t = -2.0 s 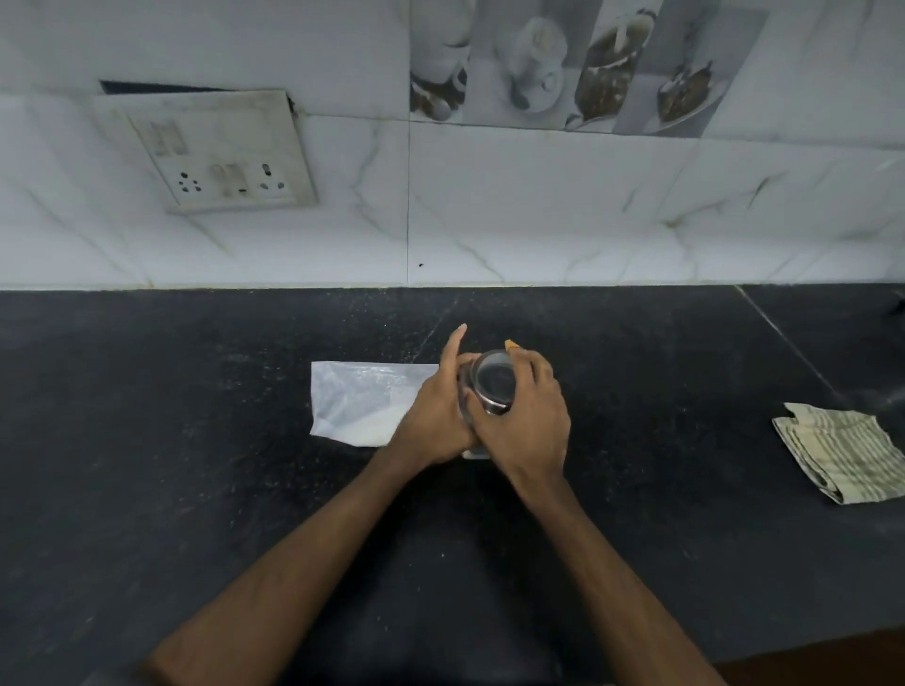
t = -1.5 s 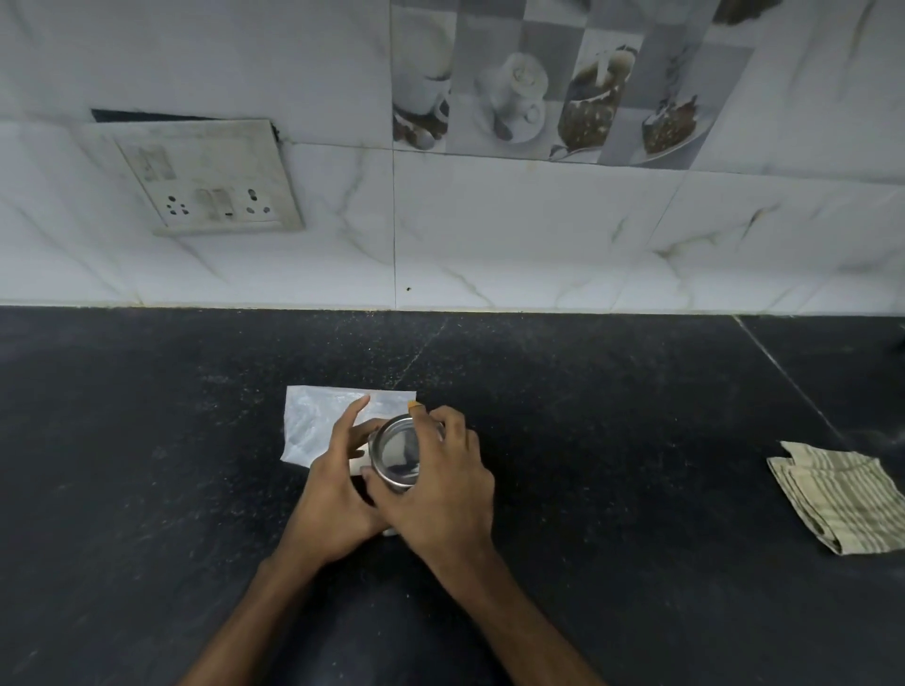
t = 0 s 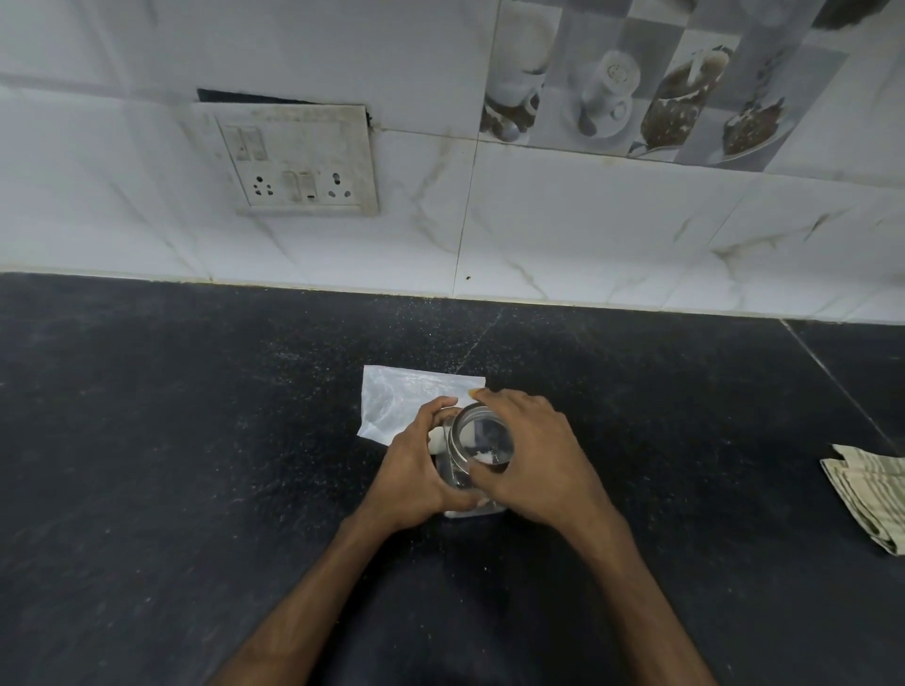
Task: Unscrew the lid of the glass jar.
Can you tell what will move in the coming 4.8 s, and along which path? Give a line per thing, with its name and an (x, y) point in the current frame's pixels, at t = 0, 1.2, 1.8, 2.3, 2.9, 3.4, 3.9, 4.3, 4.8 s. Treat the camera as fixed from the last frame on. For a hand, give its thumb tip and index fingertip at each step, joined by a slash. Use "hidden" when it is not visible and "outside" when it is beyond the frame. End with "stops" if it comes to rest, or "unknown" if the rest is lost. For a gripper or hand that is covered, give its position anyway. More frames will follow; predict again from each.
right hand: (460, 462)/(475, 383) (450, 465)/(463, 377) (454, 479)/(463, 391) (447, 474)/(466, 380) (449, 479)/(461, 385) (448, 475)/(463, 380) (449, 480)/(460, 382) (457, 483)/(452, 387) (450, 476)/(453, 382)

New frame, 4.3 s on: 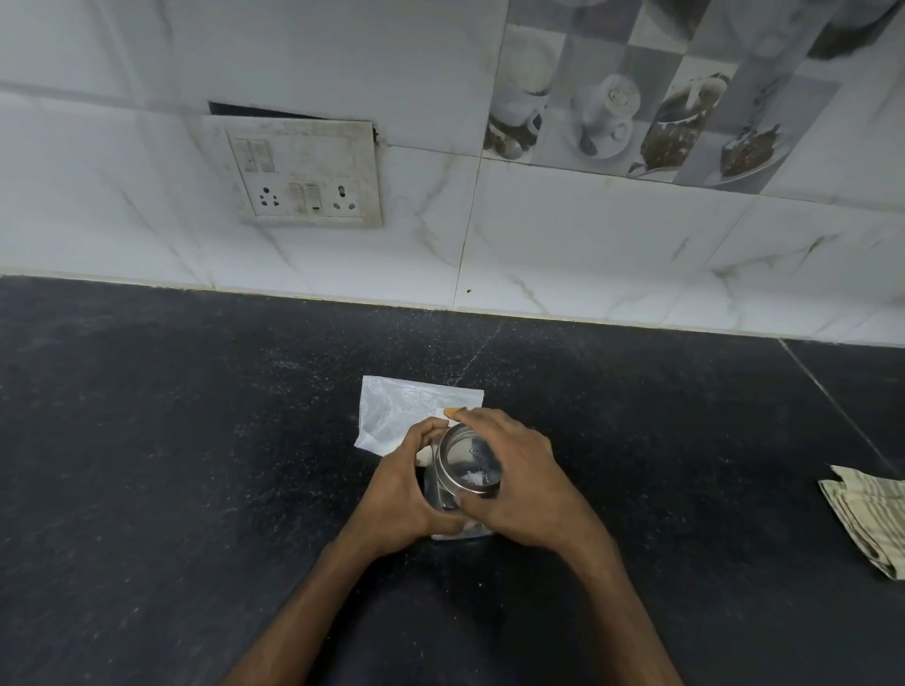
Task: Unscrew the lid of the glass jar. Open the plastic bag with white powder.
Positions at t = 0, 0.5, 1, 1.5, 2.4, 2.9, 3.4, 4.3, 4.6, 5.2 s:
square clear glass jar: (461, 484) (461, 483) (461, 484) (461, 484) (461, 484) (461, 482) (461, 485) (474, 497) stops
round metal-rimmed jar lid: (471, 458) (470, 458) (472, 457) (472, 457) (470, 460) (472, 457) (471, 460) (549, 468) (540, 465) (539, 467)
left hand: (470, 522)/(456, 423) (470, 524)/(455, 424) (469, 525)/(453, 424) (468, 525)/(451, 425) (468, 523)/(455, 422) (471, 526)/(452, 423) (471, 521)/(453, 422) (475, 556)/(448, 422) (382, 401)/(359, 379) (375, 372)/(372, 365)
right hand: (453, 496)/(450, 399) (446, 489)/(451, 395) (446, 489)/(458, 393) (449, 495)/(460, 390) (454, 495)/(446, 402) (445, 488)/(453, 389) (443, 497)/(443, 397) (522, 487)/(555, 494) (514, 495)/(539, 492) (458, 380)/(470, 378)

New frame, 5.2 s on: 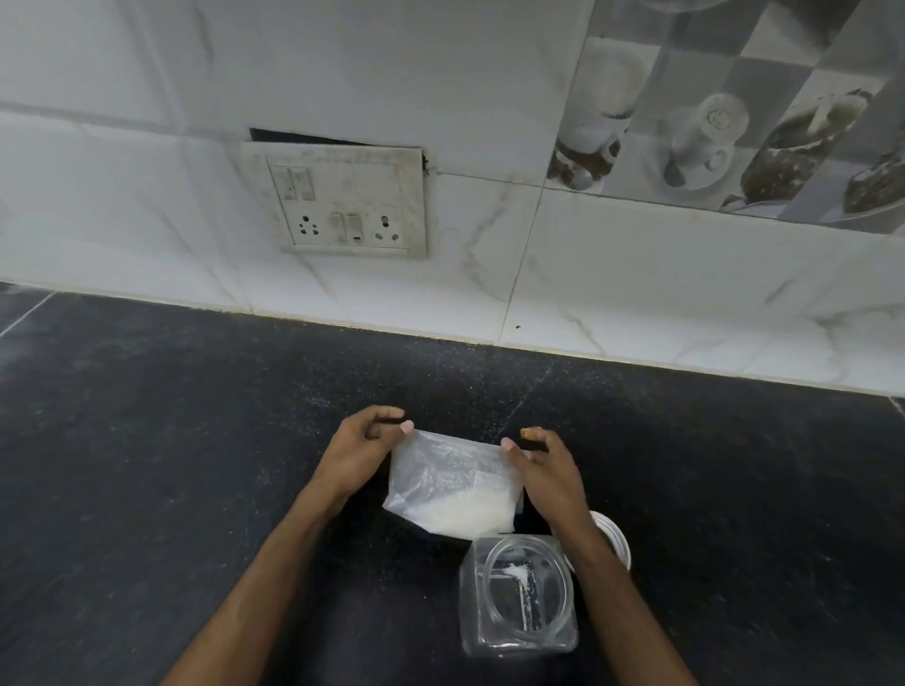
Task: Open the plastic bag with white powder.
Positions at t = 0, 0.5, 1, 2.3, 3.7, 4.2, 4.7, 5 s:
translucent plastic bag with blue zip: (454, 484) (454, 468) (455, 435) (314, 455) (467, 489) (432, 414) (445, 411) (456, 411)
left hand: (410, 427)/(408, 417) (402, 402)/(406, 440) (421, 365)/(427, 363) (236, 286)/(212, 263) (560, 429)/(523, 396) (523, 385)/(485, 350) (453, 384)/(422, 364) (457, 385)/(432, 351)
right hand: (504, 441)/(517, 435) (502, 437)/(526, 393) (531, 430)/(563, 380) (499, 403)/(507, 392) (591, 519)/(606, 442) (510, 480)/(507, 473) (569, 417)/(575, 430) (567, 419)/(568, 432)

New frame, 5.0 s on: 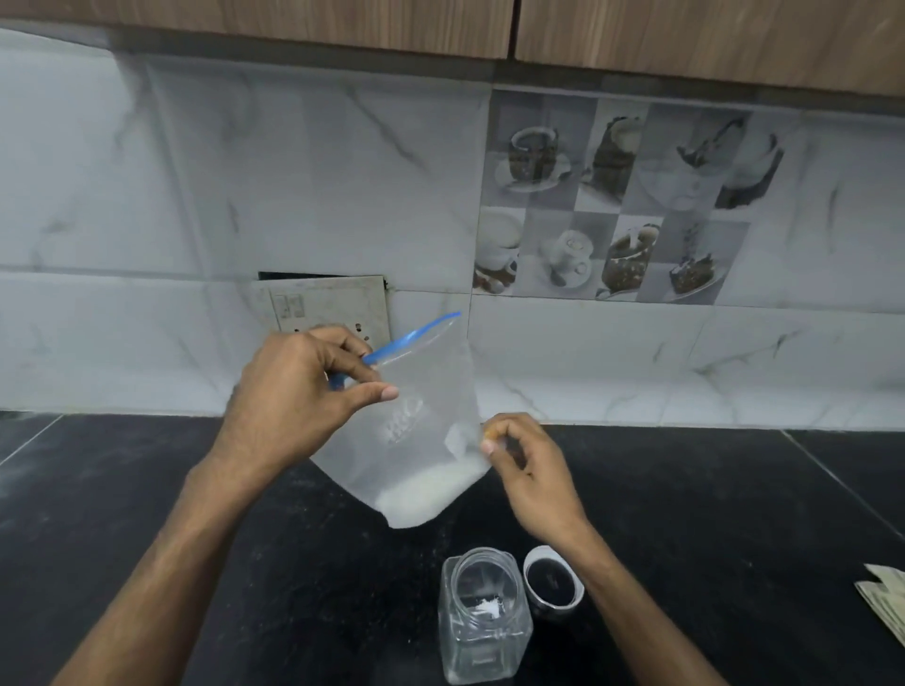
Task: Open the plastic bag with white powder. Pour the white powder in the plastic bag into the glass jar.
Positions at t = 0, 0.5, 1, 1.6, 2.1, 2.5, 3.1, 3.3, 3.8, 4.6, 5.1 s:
translucent plastic bag with blue zip: (410, 426) (422, 413) (419, 417) (446, 426) (530, 475) (576, 507) (563, 521) (568, 514) (567, 519) (549, 511) (546, 508)
left hand: (403, 390)/(390, 382) (400, 388)/(389, 380) (399, 394)/(388, 386) (413, 417)/(405, 412) (478, 491)/(476, 483) (504, 541)/(501, 521) (492, 568)/(508, 533) (487, 571)/(504, 538) (487, 582)/(507, 541) (476, 580)/(494, 535) (476, 585)/(490, 535)
right hand: (490, 437)/(488, 440) (501, 418)/(497, 424) (504, 417)/(500, 423) (543, 436)/(571, 406) (631, 449)/(636, 455) (679, 456)/(676, 452) (664, 472)/(665, 454) (665, 466)/(667, 446) (669, 458)/(673, 444) (649, 469)/(643, 459) (638, 476)/(666, 436)

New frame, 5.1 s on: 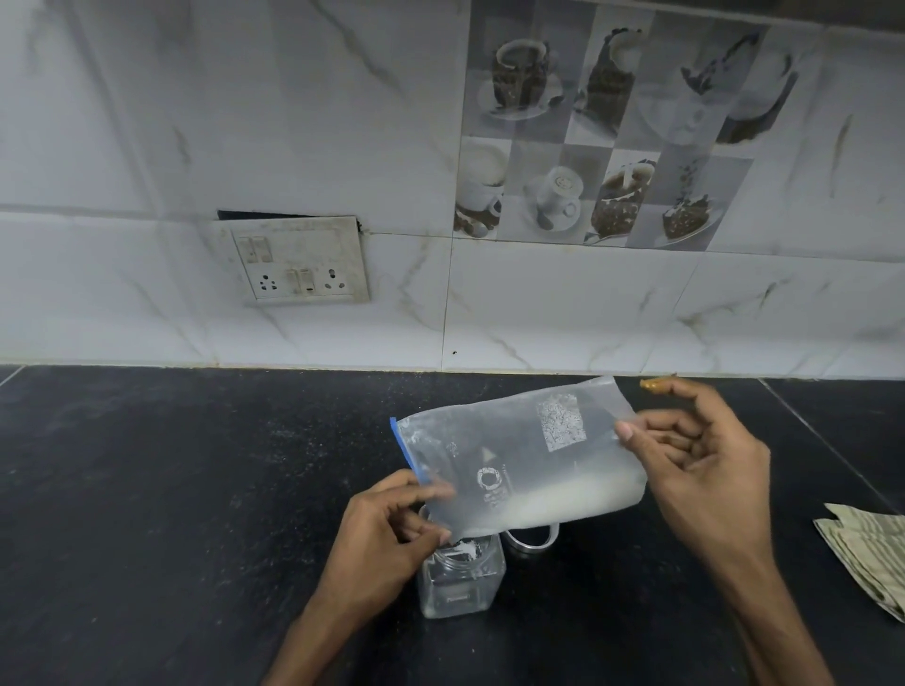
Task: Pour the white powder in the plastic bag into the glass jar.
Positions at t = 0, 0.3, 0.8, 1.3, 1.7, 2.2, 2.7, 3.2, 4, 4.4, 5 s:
translucent plastic bag with blue zip: (520, 458) (529, 458) (530, 457) (525, 467) (538, 469) (535, 476) (537, 475) (529, 475) stops
right hand: (616, 426)/(647, 385) (623, 422)/(659, 382) (630, 426)/(664, 392) (631, 435)/(643, 422) (642, 443)/(657, 430) (642, 446)/(654, 434) (644, 471)/(663, 423) (642, 462)/(658, 421) (636, 452)/(657, 411) (639, 450)/(658, 410) (644, 449)/(664, 411)

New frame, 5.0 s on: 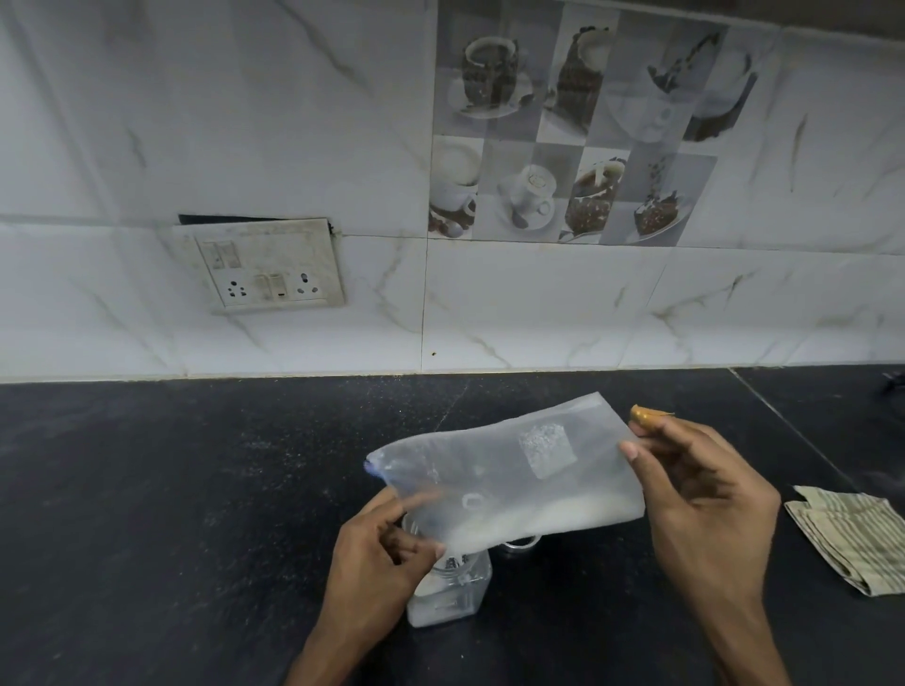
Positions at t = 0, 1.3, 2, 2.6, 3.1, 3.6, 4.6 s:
left hand: (442, 545)/(450, 495) (441, 548)/(441, 503) (439, 550)/(443, 500) (439, 548)/(444, 495) (432, 550)/(433, 495) stops
right hand: (624, 447)/(642, 408) (623, 444)/(639, 413) (618, 438)/(634, 408) (615, 433)/(631, 404) (611, 430)/(626, 402) (618, 462)/(592, 453) (591, 474)/(638, 442)

